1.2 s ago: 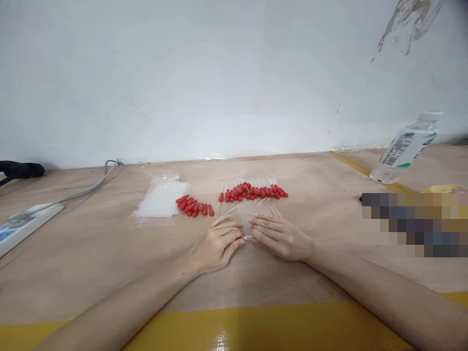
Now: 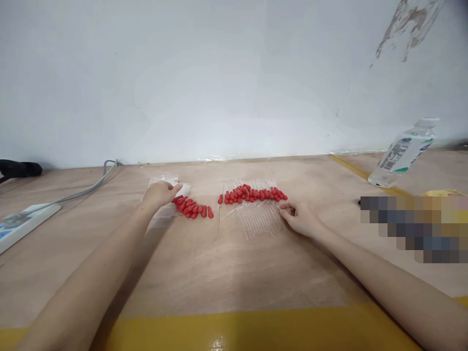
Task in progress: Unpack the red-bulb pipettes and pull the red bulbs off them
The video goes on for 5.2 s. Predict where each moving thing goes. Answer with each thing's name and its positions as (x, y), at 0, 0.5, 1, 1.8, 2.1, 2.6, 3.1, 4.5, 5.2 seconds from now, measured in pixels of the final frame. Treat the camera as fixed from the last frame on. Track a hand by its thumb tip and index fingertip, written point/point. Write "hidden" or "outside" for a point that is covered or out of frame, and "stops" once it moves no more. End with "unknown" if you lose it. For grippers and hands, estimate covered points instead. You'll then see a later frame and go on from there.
red rubber bulb: (220, 199) (220, 199) (221, 199) (230, 231) (229, 237) (237, 243) (236, 246) hidden hidden
clear glass pipette tube: (222, 187) (222, 187) (223, 187) (250, 231) (248, 237) (251, 243) (253, 245) (285, 213) hidden
left hand: (183, 186)/(175, 197) (221, 196)/(214, 200) (223, 198)/(215, 205) (231, 235)/(229, 233) (234, 242)/(235, 231) (239, 246)/(243, 240) (237, 249)/(242, 246) (229, 194)/(221, 197) (222, 194)/(216, 201)
right hand: (283, 211)/(279, 210) (278, 210)/(278, 218) (282, 207)/(282, 217) (261, 235)/(254, 217) (251, 238)/(245, 234) (249, 244)/(246, 242) (255, 249)/(248, 244) (279, 208)/(278, 215) (281, 202)/(279, 200)

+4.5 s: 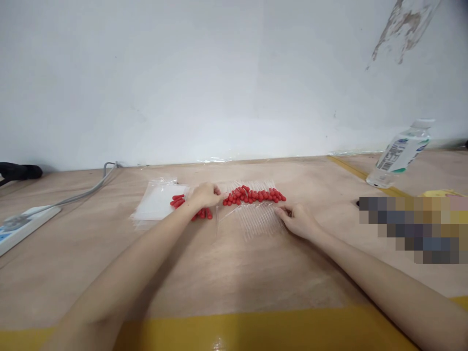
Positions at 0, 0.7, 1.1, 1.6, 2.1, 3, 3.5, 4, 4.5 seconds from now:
red rubber bulb: (225, 202) (219, 194) (231, 231) (233, 237) (237, 243) (178, 190) (179, 196) stops
clear glass pipette tube: hidden (223, 182) (249, 227) (251, 237) (252, 243) (289, 205) (282, 214) hidden hidden
left hand: (228, 196)/(220, 198) (221, 196)/(215, 203) (226, 235)/(227, 232) (240, 243)/(245, 232) (239, 247)/(242, 244) (188, 191)/(185, 191) (190, 190)/(183, 196) (227, 200)/(220, 206) (220, 200)/(218, 201)
right hand: (278, 209)/(277, 216) (279, 203)/(278, 201) (254, 238)/(244, 221) (250, 240)/(240, 232) (250, 246)/(243, 239) (285, 206)/(281, 204) (281, 210)/(278, 208) (284, 205)/(279, 206) (278, 205)/(275, 194)

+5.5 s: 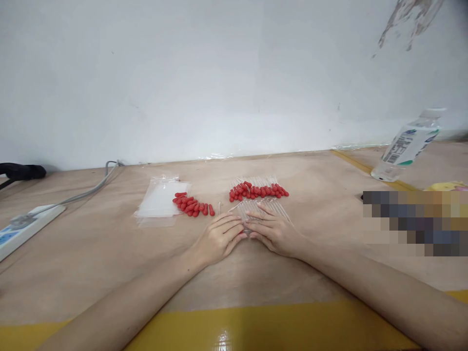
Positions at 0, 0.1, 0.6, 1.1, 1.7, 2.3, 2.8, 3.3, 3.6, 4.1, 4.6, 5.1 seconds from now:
red rubber bulb: hidden hidden (240, 237) (181, 191) (178, 194) hidden hidden hidden hidden hidden hidden hidden
clear glass pipette tube: (254, 230) (255, 233) (257, 237) (283, 194) (288, 206) hidden hidden hidden hidden hidden hidden hidden
red rubber bulb: hidden hidden hidden hidden hidden (231, 197) (232, 196) (226, 211) (239, 230) (240, 234) (242, 237) (240, 242)
clear glass pipette tube: hidden hidden hidden hidden hidden hidden (233, 184) (241, 195) (259, 228) (256, 233) (256, 237) (258, 241)
left hand: (244, 236)/(247, 229) (244, 237)/(246, 232) (242, 241)/(244, 238) (191, 189)/(191, 188) (182, 184)/(176, 191) (213, 188)/(209, 189) (237, 193)/(228, 197) (224, 216)/(221, 213) (235, 234)/(235, 231) (243, 236)/(250, 229) (243, 240)/(246, 238) (237, 242)/(243, 242)
right hand: (252, 235)/(244, 227) (253, 237)/(246, 230) (260, 240)/(251, 234) (289, 200)/(281, 193) (292, 206)/(289, 202) (286, 203)/(283, 206) (286, 201)/(284, 202) (277, 210)/(274, 188) (261, 234)/(251, 218) (253, 238)/(245, 228) (256, 241)/(249, 236) (268, 242)/(257, 237)

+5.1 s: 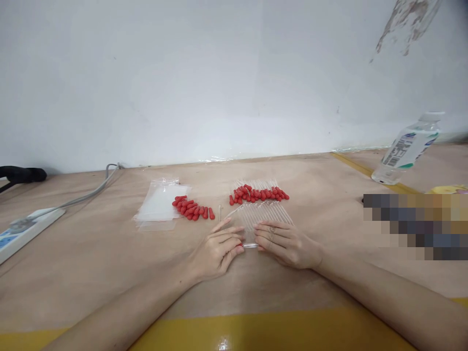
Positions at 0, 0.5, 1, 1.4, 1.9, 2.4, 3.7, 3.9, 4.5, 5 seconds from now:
red rubber bulb: (241, 247) (177, 191) (179, 199) hidden hidden hidden hidden hidden hidden hidden
clear glass pipette tube: (258, 246) (297, 202) (291, 213) hidden hidden hidden hidden hidden hidden hidden
red rubber bulb: (231, 200) (231, 200) (231, 200) (231, 200) (233, 200) (213, 199) (244, 241) (244, 242) (244, 247) (204, 196)
clear glass pipette tube: hidden hidden hidden hidden (232, 188) (228, 190) (258, 240) (259, 243) (262, 245) (298, 198)
left hand: (237, 247)/(243, 247) (183, 193)/(182, 190) (185, 192)/(177, 197) (219, 194)/(216, 194) (239, 204)/(230, 199) (211, 203)/(210, 200) (245, 245)/(250, 240) (243, 246)/(248, 245) (243, 251)/(249, 248) (204, 198)/(208, 191)
right hand: (269, 247)/(258, 242) (300, 205)/(293, 201) (292, 211)/(288, 208) (291, 206)/(288, 209) (291, 205)/(287, 206) (287, 204)/(283, 197) (254, 243)/(249, 239) (256, 246)/(251, 242) (270, 247)/(258, 244) (302, 203)/(296, 197)

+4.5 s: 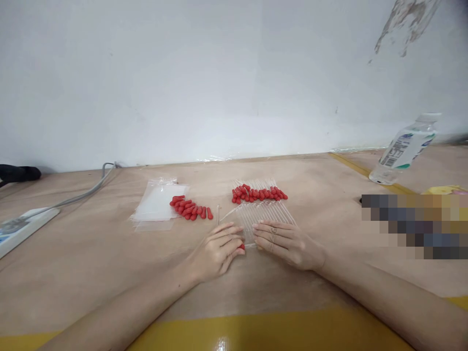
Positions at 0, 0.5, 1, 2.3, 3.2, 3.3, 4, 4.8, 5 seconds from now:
red rubber bulb: (242, 247) (202, 195) (209, 206) (215, 211) stops
clear glass pipette tube: (260, 245) (296, 198) (292, 211) hidden hidden hidden hidden hidden hidden
red rubber bulb: hidden hidden hidden hidden (232, 195) (230, 191) (222, 222) (235, 237) (239, 242)
clear glass pipette tube: hidden hidden hidden hidden (232, 184) (233, 182) (244, 216) (253, 237) (254, 240)
left hand: (241, 251)/(247, 248) (202, 198)/(206, 191) (214, 204)/(209, 207) (253, 240)/(240, 229) (239, 192)/(229, 199) (238, 191)/(229, 200) (215, 227)/(217, 225) (241, 243)/(246, 236) (240, 246)/(247, 239)
right hand: (269, 247)/(256, 244) (301, 203)/(295, 197) (295, 209)/(290, 207) (291, 212)/(287, 205) (290, 203)/(288, 205) (291, 201)/(290, 206) (265, 228)/(258, 207) (251, 243)/(242, 234) (252, 246)/(244, 242)

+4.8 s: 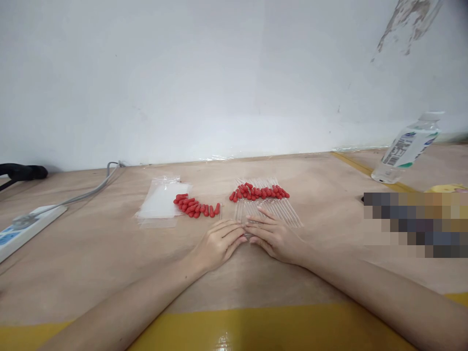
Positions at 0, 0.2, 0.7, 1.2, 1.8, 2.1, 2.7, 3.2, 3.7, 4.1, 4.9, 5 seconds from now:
red rubber bulb: (238, 234) (241, 238) (241, 244) (179, 183) hidden hidden hidden hidden hidden hidden hidden hidden
clear glass pipette tube: (255, 234) (256, 237) (258, 243) (287, 203) hidden hidden hidden hidden hidden hidden hidden hidden
red rubber bulb: hidden hidden hidden (232, 197) (232, 197) (232, 196) (216, 195) (238, 230) (241, 234) (244, 237) (242, 244) (242, 246)
clear glass pipette tube: hidden hidden hidden hidden hidden (238, 185) (226, 188) (258, 228) (255, 233) (258, 237) (260, 244) (261, 245)
left hand: (244, 240)/(249, 233) (243, 242)/(249, 236) (242, 249)/(247, 243) (191, 183)/(187, 182) (208, 186)/(204, 189) (234, 199)/(227, 197) (216, 196)/(210, 204) (231, 237)/(235, 232) (246, 235)/(248, 231) (244, 240)/(249, 237) (244, 247)/(248, 247) (244, 249)/(249, 248)
right hand: (253, 240)/(244, 231) (254, 242)/(247, 238) (263, 248)/(253, 243) (288, 205)/(279, 199) (278, 214)/(276, 209) (277, 212)/(277, 206) (284, 202)/(284, 204) (259, 235)/(251, 220) (254, 239)/(247, 228) (256, 242)/(248, 235) (264, 247)/(254, 243) (266, 249)/(255, 243)

